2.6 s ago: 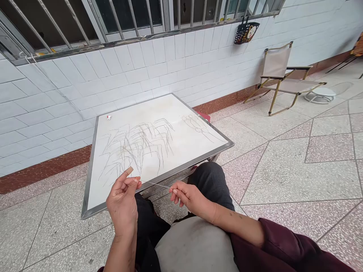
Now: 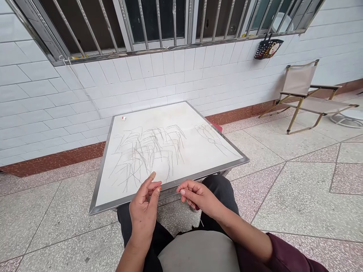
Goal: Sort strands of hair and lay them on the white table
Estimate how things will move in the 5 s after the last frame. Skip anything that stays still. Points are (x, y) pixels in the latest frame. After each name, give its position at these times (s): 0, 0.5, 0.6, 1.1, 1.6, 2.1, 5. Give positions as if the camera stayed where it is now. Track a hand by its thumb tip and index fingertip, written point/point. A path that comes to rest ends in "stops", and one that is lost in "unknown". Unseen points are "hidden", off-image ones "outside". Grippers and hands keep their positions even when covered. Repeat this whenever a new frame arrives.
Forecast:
thin strand of hair: (172, 190) (167, 190) (167, 189) (168, 189) (169, 189) (169, 191) (169, 158)
left hand: (158, 187)/(152, 174) (164, 190)/(158, 176) (164, 190)/(157, 175) (163, 191)/(158, 176) (166, 191)/(159, 175) (167, 190)/(162, 175) (154, 170)/(150, 167)
right hand: (181, 191)/(178, 193) (170, 188)/(163, 186) (170, 188)/(165, 189) (171, 188)/(168, 191) (170, 187)/(168, 190) (170, 189)/(169, 190) (185, 141)/(185, 144)

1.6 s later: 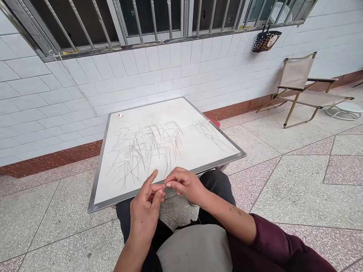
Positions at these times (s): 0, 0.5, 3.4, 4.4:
thin strand of hair: (166, 186) (166, 188) (166, 154) (173, 175)
left hand: (163, 187)/(155, 172) (164, 186)/(159, 172) (151, 167)/(147, 165) (165, 175)/(161, 164)
right hand: (167, 184)/(164, 186) (166, 185)/(166, 187) (182, 137)/(182, 140) (177, 173)/(174, 174)

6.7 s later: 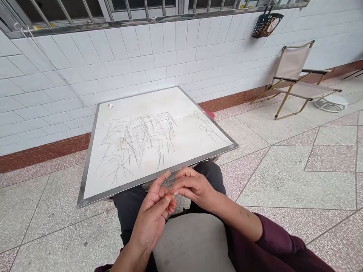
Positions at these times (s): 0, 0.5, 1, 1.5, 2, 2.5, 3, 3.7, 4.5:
thin strand of hair: (174, 194) (172, 193) (171, 189) (171, 190) (170, 190) (167, 189) stops
right hand: (174, 193)/(171, 193) (173, 192)/(168, 191) (173, 186)/(170, 189) (172, 188)/(170, 190) (170, 189)/(169, 191) stops

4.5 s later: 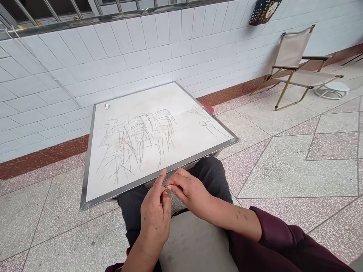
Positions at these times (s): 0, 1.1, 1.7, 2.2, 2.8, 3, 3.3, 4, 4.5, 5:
thin strand of hair: (167, 188) (169, 191) (169, 189) (167, 188) (171, 191) (172, 193) (174, 198) (173, 188) (172, 189) (171, 183)
left hand: (164, 191)/(164, 171) (166, 191)/(157, 171) (165, 189)/(157, 170) (165, 187)/(156, 171) (168, 192)/(158, 172) (167, 193)/(160, 174) (169, 194)/(164, 177) (165, 191)/(158, 172) (168, 190)/(163, 173) (166, 183)/(160, 168)
right hand: (171, 186)/(169, 190) (170, 192)/(166, 191) (170, 188)/(168, 190) (168, 188)/(167, 189) (171, 190)/(170, 190) (173, 193)/(172, 195) (177, 196)/(174, 199) (174, 188)/(173, 188) (173, 193)/(171, 190) (172, 182)/(174, 184)

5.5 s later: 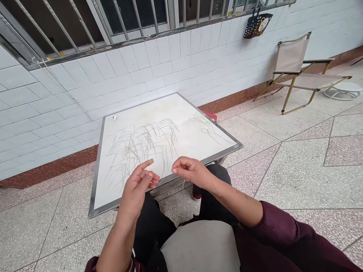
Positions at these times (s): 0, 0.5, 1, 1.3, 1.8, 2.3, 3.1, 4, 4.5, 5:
thin strand of hair: (168, 175) (170, 180) (172, 178) (172, 177) (169, 174) (173, 177) (169, 181) (174, 180) (169, 182) (166, 183)
left hand: (154, 173)/(154, 162) (169, 178)/(166, 164) (170, 176)/(164, 162) (168, 176)/(164, 160) (167, 173)/(163, 161) (172, 171)/(163, 160) (166, 172)/(159, 165) (168, 176)/(163, 163) (165, 173)/(156, 166) (157, 171)/(146, 163)
right hand: (172, 171)/(174, 173) (172, 180)/(172, 178) (174, 178)/(173, 179) (176, 178)/(172, 177) (177, 180)/(170, 176) (176, 180)/(173, 177) (173, 186)/(169, 188) (176, 181)/(173, 185) (172, 187)/(168, 186) (173, 187)/(171, 194)

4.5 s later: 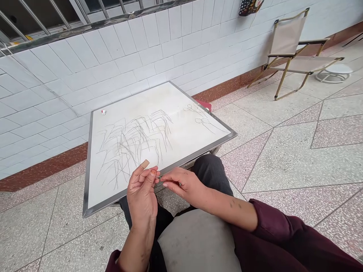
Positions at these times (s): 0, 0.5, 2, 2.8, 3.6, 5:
thin strand of hair: (161, 179) (157, 181) (159, 180) (165, 177) (173, 186) (171, 175)
left hand: (155, 171)/(146, 163) (146, 169)/(135, 161) (152, 172)/(145, 163) (161, 175)/(152, 161) (170, 184)/(159, 171) (160, 177)/(154, 165)
right hand: (164, 184)/(159, 182) (165, 184)/(164, 190) (167, 194)/(167, 188) (165, 181)/(162, 181) (175, 188)/(171, 191) (175, 175)/(174, 179)

